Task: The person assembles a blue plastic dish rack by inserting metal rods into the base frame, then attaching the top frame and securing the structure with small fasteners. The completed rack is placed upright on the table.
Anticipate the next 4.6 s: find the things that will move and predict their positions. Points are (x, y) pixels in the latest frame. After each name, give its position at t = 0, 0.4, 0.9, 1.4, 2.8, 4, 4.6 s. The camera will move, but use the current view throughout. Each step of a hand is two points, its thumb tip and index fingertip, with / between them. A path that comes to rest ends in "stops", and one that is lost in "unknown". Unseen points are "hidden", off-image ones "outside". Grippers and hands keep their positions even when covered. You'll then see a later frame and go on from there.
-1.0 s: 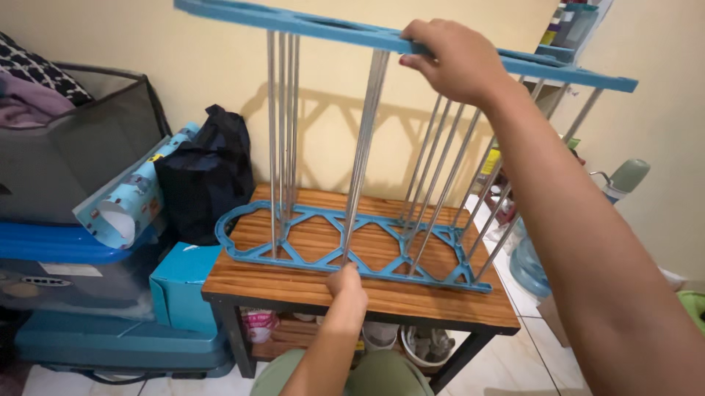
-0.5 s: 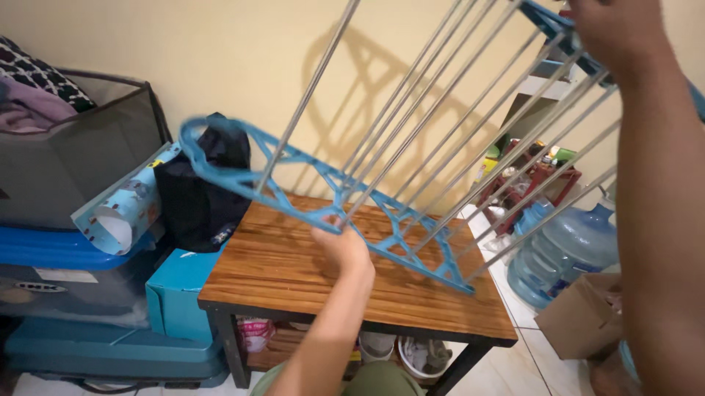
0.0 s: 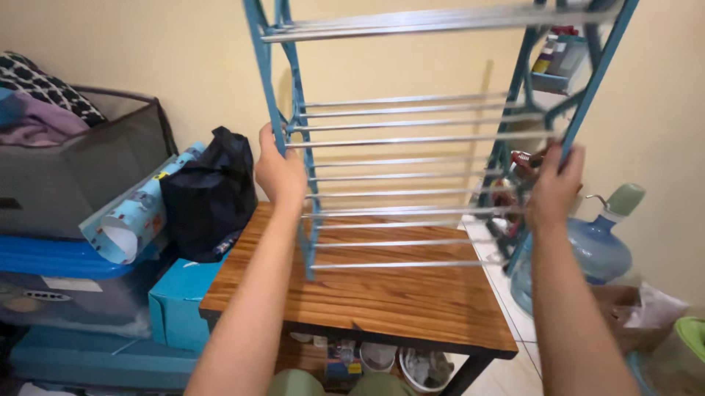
blue plastic rack with metal rods: (413, 137) (406, 139) (402, 145) (402, 140) (396, 151) (407, 152) (407, 152)
left hand: (288, 145)/(276, 124) (281, 133)/(269, 109) (288, 178)/(270, 166) (285, 188)/(273, 175) (288, 206)/(268, 190) (355, 217)/(328, 176) (395, 247)/(375, 194)
right hand: (554, 147)/(550, 148) (516, 183)/(513, 182) (499, 193)/(495, 193) (501, 197)/(491, 199) (482, 227)/(492, 223) (448, 244)/(478, 211) (415, 253)/(450, 199)

